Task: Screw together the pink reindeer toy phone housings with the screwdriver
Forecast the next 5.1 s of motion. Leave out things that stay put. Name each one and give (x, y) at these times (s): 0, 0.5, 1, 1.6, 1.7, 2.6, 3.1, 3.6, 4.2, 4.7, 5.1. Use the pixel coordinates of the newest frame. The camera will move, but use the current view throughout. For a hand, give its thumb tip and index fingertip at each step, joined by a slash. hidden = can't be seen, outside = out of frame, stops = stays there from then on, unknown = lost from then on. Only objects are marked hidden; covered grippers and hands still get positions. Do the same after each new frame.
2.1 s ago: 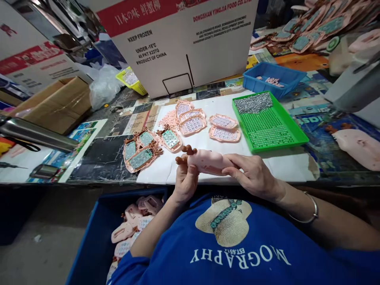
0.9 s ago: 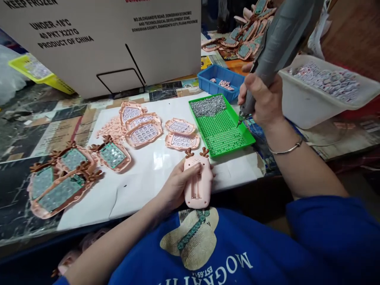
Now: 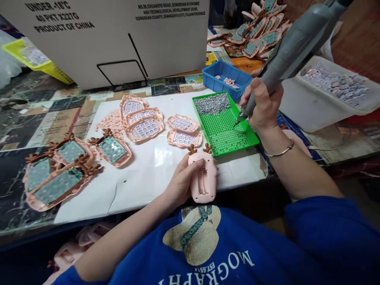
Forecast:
pink reindeer toy phone: (202, 176) (203, 178) (202, 179) (200, 176) (200, 177) (200, 181) (200, 182) (202, 181) (201, 189) (193, 165) (188, 163)
grey electric screwdriver: (291, 55) (273, 102) (282, 90) (297, 58) (296, 60) (214, 136) (209, 126) (232, 88) (301, 58) (300, 60) (279, 110)
left hand: (206, 160)/(203, 157) (206, 161)/(201, 157) (206, 161)/(202, 157) (203, 164)/(199, 158) (203, 164)/(200, 159) (206, 171)/(204, 161) (205, 171)/(205, 160) (207, 168)/(204, 163) (205, 185)/(209, 178) (194, 156)/(198, 152) (191, 160)/(188, 147)
right hand: (255, 73)/(251, 72) (236, 116)/(230, 102) (209, 145)/(201, 132) (255, 80)/(255, 78) (254, 81)/(254, 80) (220, 132)/(204, 109) (196, 142)/(193, 120) (185, 146)/(183, 129) (258, 81)/(263, 79) (257, 82)/(264, 80) (270, 106)/(244, 96)

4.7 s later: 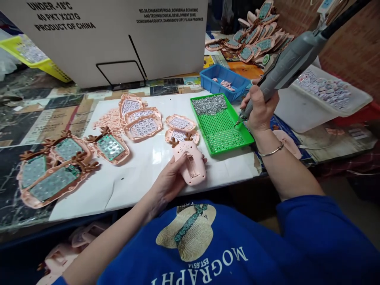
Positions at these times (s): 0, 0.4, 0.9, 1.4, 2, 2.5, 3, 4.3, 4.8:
pink reindeer toy phone: (190, 162) (185, 161) (184, 161) (185, 161) (186, 160) (186, 160) (185, 161) (185, 162) (165, 172)
grey electric screwdriver: (285, 67) (268, 103) (247, 114) (250, 102) (286, 66) (285, 71) (277, 73) (219, 107) (228, 120)
left hand: (190, 154)/(195, 150) (188, 158)/(185, 146) (187, 158)/(184, 144) (189, 157)/(185, 144) (188, 155)/(186, 145) (188, 155)/(185, 146) (187, 157)/(185, 147) (192, 159)/(187, 148) (167, 184)/(165, 168)
right hand: (249, 86)/(256, 84) (254, 104)/(235, 97) (209, 144)/(205, 125) (198, 156)/(192, 138) (252, 82)/(257, 82) (253, 84)/(256, 85) (256, 73)/(246, 80) (183, 156)/(177, 135) (185, 175)/(180, 162)

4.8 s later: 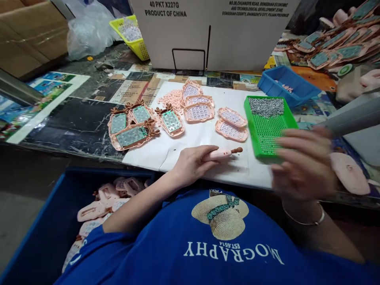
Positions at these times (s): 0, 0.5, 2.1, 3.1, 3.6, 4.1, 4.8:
pink reindeer toy phone: (217, 154) (212, 155) (85, 201) hidden hidden hidden hidden
pink antlered housing with circuit board: (132, 137) (132, 137) (132, 137) (132, 147) (188, 152) (231, 129) (225, 112)
left hand: (217, 165)/(218, 150) (213, 161)/(219, 151) (91, 189)/(99, 190) (143, 144)/(140, 127) (192, 138)/(189, 133) (218, 118)/(216, 116) (207, 112)/(212, 117)
right hand: (255, 160)/(256, 146) (212, 155)/(212, 153) (231, 123)/(230, 120) (213, 130)/(212, 120) (204, 142)/(190, 133) (237, 115)/(218, 112) (220, 117)/(224, 107)

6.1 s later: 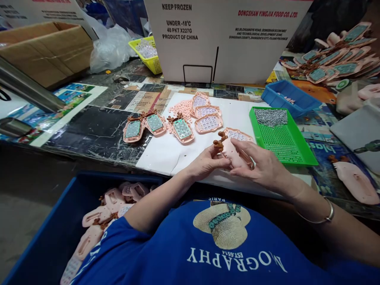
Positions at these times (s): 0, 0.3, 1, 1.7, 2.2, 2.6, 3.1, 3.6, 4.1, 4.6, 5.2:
grey electric screwdriver: (371, 146) (371, 146) (371, 146) (371, 146) (371, 146) (371, 146) outside outside (379, 88) (361, 87) (355, 91)
pink antlered housing with circuit board: (235, 155) (229, 152) (242, 174) (236, 157) (233, 154) (233, 178) (256, 176) (255, 167) stops
left hand: (234, 161)/(234, 150) (235, 157)/(237, 150) (239, 165)/(237, 168) (225, 151)/(224, 146) (231, 148)/(223, 140) (240, 162)/(237, 162) (270, 163)/(264, 163) (267, 157)/(256, 152) (266, 156)/(257, 152) stops
right hand: (230, 169)/(227, 140) (227, 163)/(228, 141) (242, 160)/(243, 165) (240, 171)/(236, 162) (269, 164)/(271, 146) (367, 112)/outside (367, 113)/(369, 98) (337, 100)/(330, 98) (323, 101)/(321, 99) (306, 103)/(299, 101) (298, 105)/(294, 103)

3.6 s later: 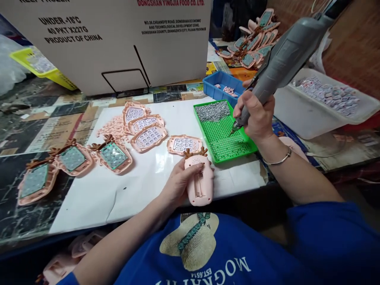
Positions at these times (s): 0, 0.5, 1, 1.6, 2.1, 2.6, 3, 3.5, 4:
grey electric screwdriver: (277, 70) (264, 76) (244, 80) (242, 84) hidden hidden (296, 56) (243, 85) (242, 86)
pink antlered housing with circuit board: (199, 180) (198, 180) (198, 180) (199, 179) (199, 180) (199, 181) (202, 196) (201, 183) (201, 180)
left hand: (207, 165)/(202, 159) (205, 164)/(202, 158) (205, 164)/(201, 158) (205, 164)/(201, 158) (204, 164)/(199, 154) (205, 164)/(200, 154) (210, 180)/(205, 172) (204, 173)/(204, 166) (205, 174)/(204, 164)
right hand: (243, 92)/(243, 89) (235, 94)/(238, 90) (215, 101)/(218, 97) (211, 105)/(215, 100) (212, 121)/(216, 115) unknown

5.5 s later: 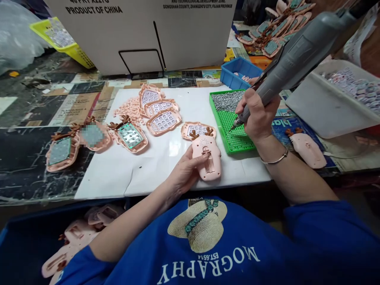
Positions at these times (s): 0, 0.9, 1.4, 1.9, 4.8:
grey electric screwdriver: (292, 63) (319, 91) (305, 104) (303, 103) (288, 123)
pink antlered housing with circuit board: (207, 158) (202, 153) (201, 153) (203, 153) (185, 163)
left hand: (212, 155)/(208, 143) (206, 152)/(201, 139) (206, 152)/(201, 139) (209, 153)/(202, 141) (188, 170)/(187, 160)
right hand: (244, 89)/(251, 85) (270, 109)/(265, 92) (254, 136)/(249, 109) (226, 147)/(225, 134) (203, 174)/(196, 167)

